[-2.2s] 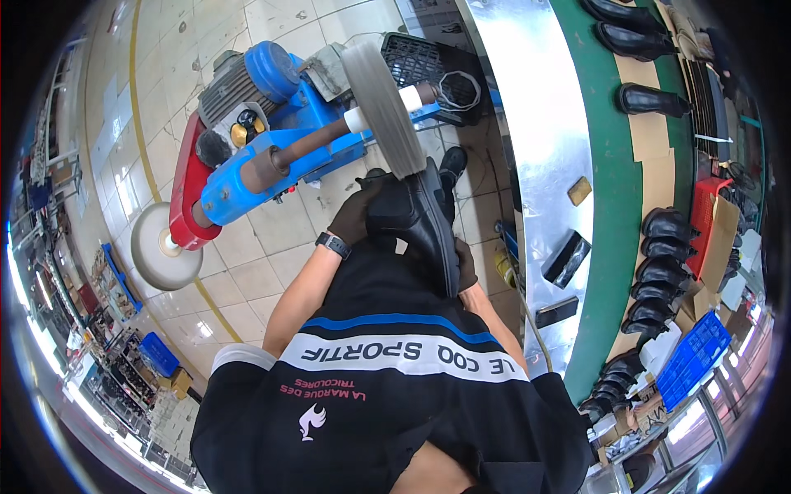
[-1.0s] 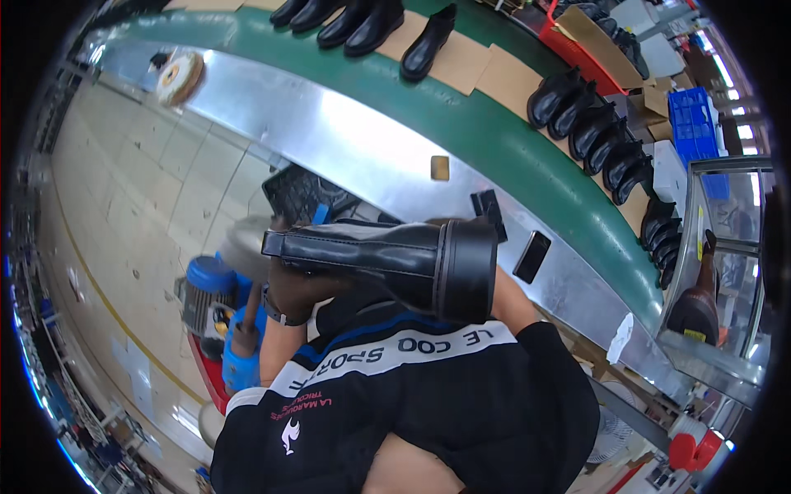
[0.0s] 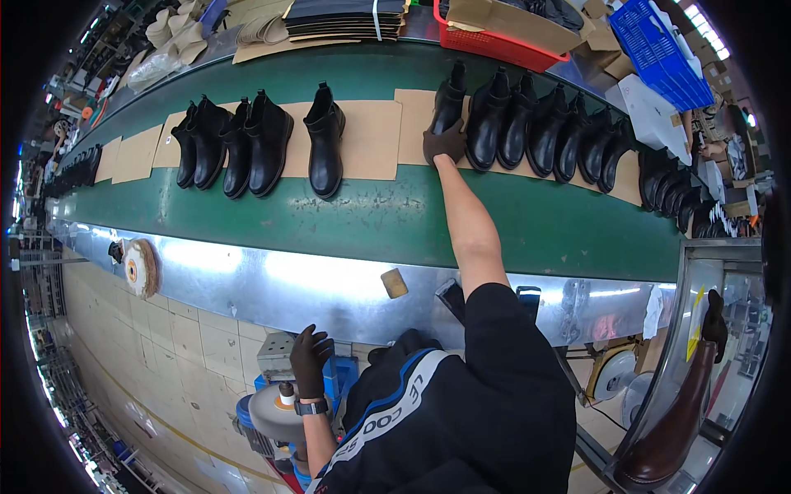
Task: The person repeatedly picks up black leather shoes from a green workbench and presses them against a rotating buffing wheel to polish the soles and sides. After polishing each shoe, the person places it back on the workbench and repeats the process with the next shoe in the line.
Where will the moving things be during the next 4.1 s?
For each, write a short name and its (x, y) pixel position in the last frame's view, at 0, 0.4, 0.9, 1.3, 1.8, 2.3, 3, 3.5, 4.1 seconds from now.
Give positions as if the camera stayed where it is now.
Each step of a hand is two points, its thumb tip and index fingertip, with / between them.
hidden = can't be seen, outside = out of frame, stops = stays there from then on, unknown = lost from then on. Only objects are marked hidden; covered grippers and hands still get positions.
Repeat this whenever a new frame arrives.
black leather ankle boot: (449, 104) (444, 114) (456, 137) stops
black leather ankle boot: (324, 141) (324, 141) (324, 141) (324, 141) (324, 141) (324, 141) (324, 141) (324, 141) (348, 143)
black polishing wax block: (452, 299) (452, 299) (447, 300) (361, 377) (346, 407) (344, 411) (361, 370) (472, 310) (471, 306)
left hand: (311, 335)/(316, 326) (310, 352)/(313, 344) (339, 363)/(345, 351) (382, 388)/(373, 376) (373, 404)/(363, 405) (371, 407)/(358, 410) (362, 415)/(360, 410) (368, 420)/(371, 416) (365, 376)/(362, 363)
right hand: (428, 135)/(464, 122) (425, 157)/(458, 141) (453, 311)/(468, 287) (381, 383)/(363, 349) (354, 417)/(341, 386) (354, 419)/(338, 388) (374, 371)/(372, 347) (444, 274)/(457, 247) (348, 145)/(356, 141)

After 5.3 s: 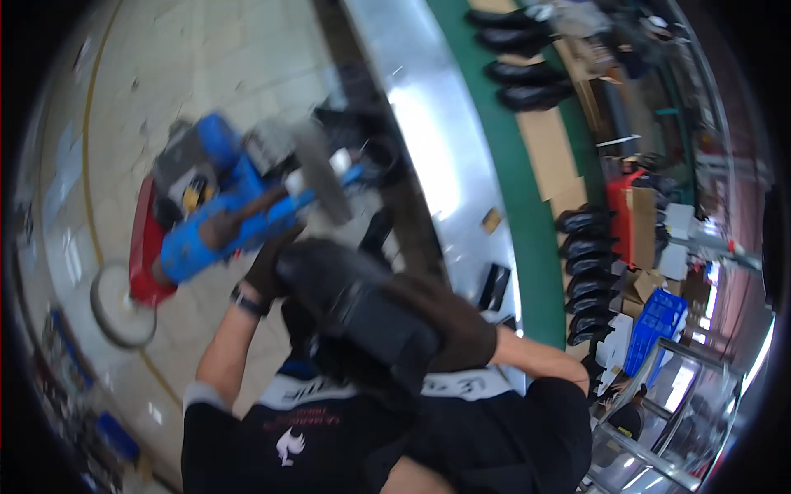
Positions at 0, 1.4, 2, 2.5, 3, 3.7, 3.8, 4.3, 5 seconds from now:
black leather ankle boot: (358, 309) (385, 277) (333, 250) (393, 238) (336, 245) (368, 226) (355, 249) (362, 249) (335, 255)
left hand: (312, 269)/(307, 227) (308, 213)/(354, 219) (340, 216)/(364, 217) (370, 227)/(358, 209) (284, 217)/(289, 216) (412, 282)/(417, 271) (403, 317)/(409, 307) (325, 196)/(348, 200) (318, 252)/(303, 232)
right hand: (413, 363)/(394, 283) (394, 329)/(407, 301) (368, 261)/(349, 234) (391, 275)/(402, 249) (385, 233)/(369, 244) (355, 247)/(351, 235) (373, 243)/(358, 245) (361, 231)/(352, 233) (348, 305)/(366, 241)

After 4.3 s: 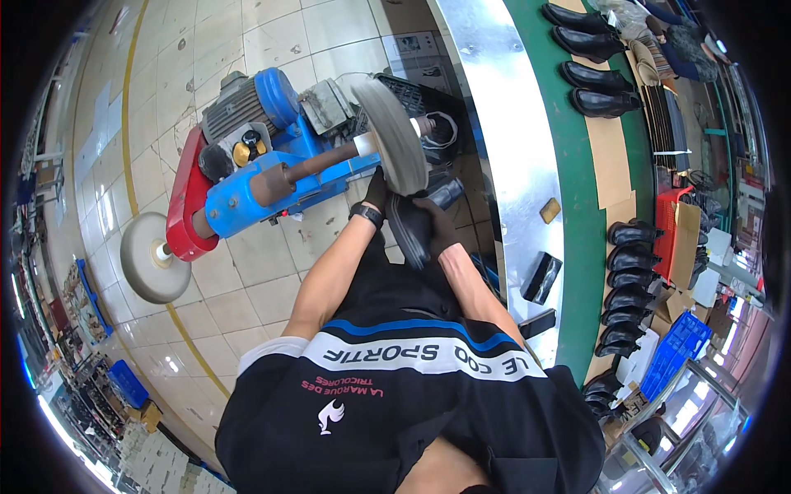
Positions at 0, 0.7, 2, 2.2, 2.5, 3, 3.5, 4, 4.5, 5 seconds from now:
black leather ankle boot: (418, 222) (395, 224) (434, 238) (418, 234) (411, 219) (405, 204) (477, 242) (628, 203) (633, 226) (633, 226)
black leather ankle boot: (603, 104) (603, 104) (603, 104) (603, 104) (603, 104) (603, 104) (603, 104) (603, 104) (603, 104) (614, 134)
left hand: (383, 165)/(405, 172) (372, 220)/(359, 198) (400, 221)/(400, 216) (392, 220)/(397, 205) (384, 215)/(390, 195) (372, 216)/(376, 201) (429, 233)/(439, 214) (639, 162)/(633, 160) (500, 188)/(492, 189) (510, 169)/(506, 165)
right hand: (418, 204)/(408, 204) (400, 277)/(424, 214) (473, 265)/(429, 248) (456, 246)/(411, 236) (443, 216)/(408, 209) (427, 199)/(412, 189) (510, 247)/(499, 237) (612, 225)/(607, 220) (591, 143)/(590, 155) (621, 137)/(609, 129)

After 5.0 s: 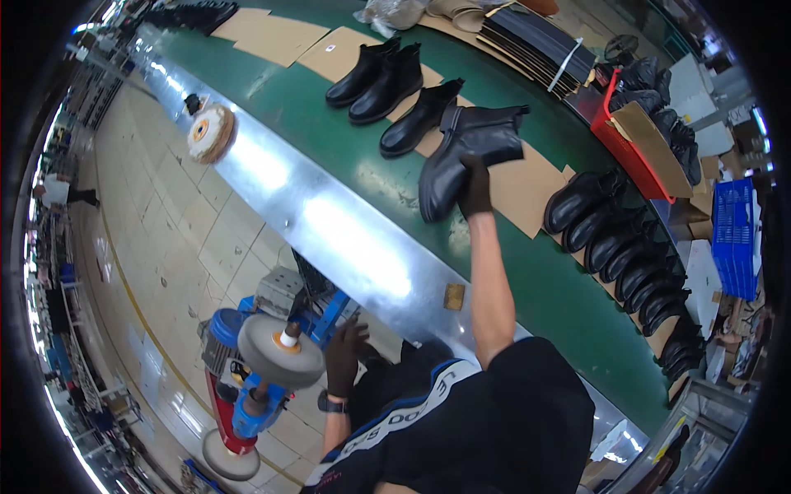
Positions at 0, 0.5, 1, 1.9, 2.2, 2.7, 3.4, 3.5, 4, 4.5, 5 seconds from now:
black leather ankle boot: (467, 154) (380, 339) (296, 420) (352, 419) (376, 388) (358, 359) (347, 399) (342, 394) (354, 391) (347, 370) (336, 383)
left hand: (354, 328)/(359, 317) (301, 404)/(301, 324) (240, 449)/(249, 392) (316, 421)/(313, 398) (313, 377)/(326, 364) (300, 339)/(315, 327) (312, 359)/(333, 350) (313, 351)/(334, 342) (321, 353)/(343, 339) (309, 368)/(314, 364) (288, 368)/(289, 371)
right hand: (470, 156)/(463, 151) (426, 393)/(397, 319) (334, 453)/(302, 388) (412, 440)/(374, 407) (408, 403)/(402, 392) (354, 369)/(349, 369) (357, 431)/(340, 400) (350, 418)/(328, 389) (352, 422)/(340, 393) (356, 362)/(354, 368) (367, 366)/(360, 372)

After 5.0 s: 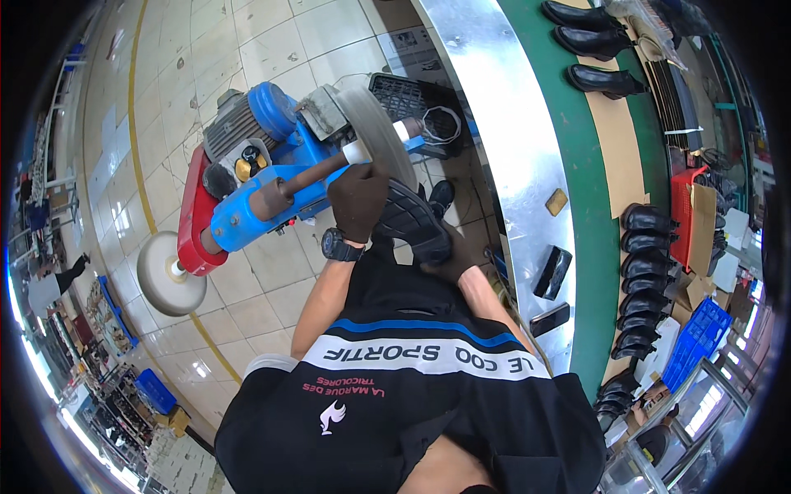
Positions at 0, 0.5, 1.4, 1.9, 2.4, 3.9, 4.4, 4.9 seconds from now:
black leather ankle boot: (410, 220) (463, 259) (436, 249) (445, 234) (380, 220) (412, 215) (411, 250) (423, 248)
left hand: (379, 169)/(374, 175) (373, 187)/(411, 189) (367, 185)/(409, 192) (392, 191)/(400, 182) (324, 199)/(329, 198) (395, 179)/(402, 173) (378, 233)/(370, 215) (394, 203)/(402, 192)
right hand: (446, 220)/(427, 224) (498, 305)/(491, 262) (452, 294)/(455, 251) (470, 242)/(444, 239) (426, 204)/(410, 213) (409, 202)/(399, 202) (418, 253)/(417, 241) (442, 278)/(441, 230)

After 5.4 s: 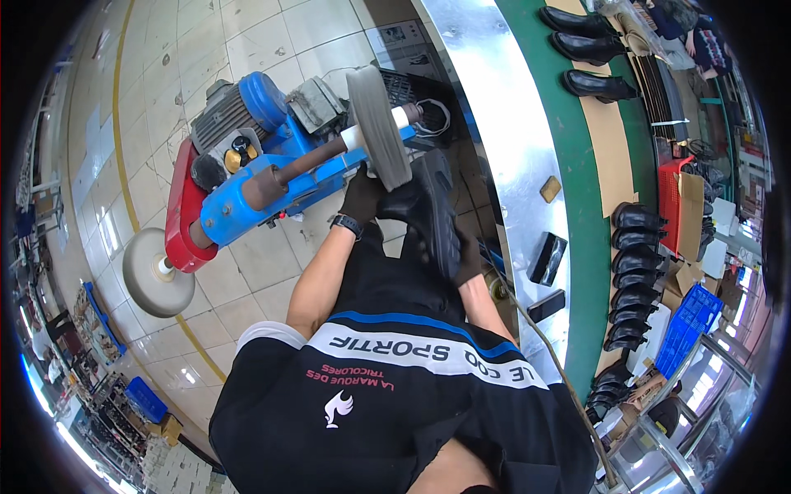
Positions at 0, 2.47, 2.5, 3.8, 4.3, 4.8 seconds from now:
black leather ankle boot: (424, 212) (651, 199) (648, 200) (634, 197) stops
black leather ankle boot: (597, 86) (597, 86) (597, 86) (505, 208) (455, 226) (466, 221)
left hand: (393, 188)/(393, 168) (552, 139)/(558, 121) (537, 148)/(543, 130) (486, 161)/(500, 174) (430, 219)/(431, 195) (375, 173)/(412, 162)
right hand: (458, 219)/(425, 218) (613, 193)/(608, 193) (609, 195)/(604, 193) (618, 241)/(644, 179) (506, 262)/(493, 240) (452, 261)/(457, 234)

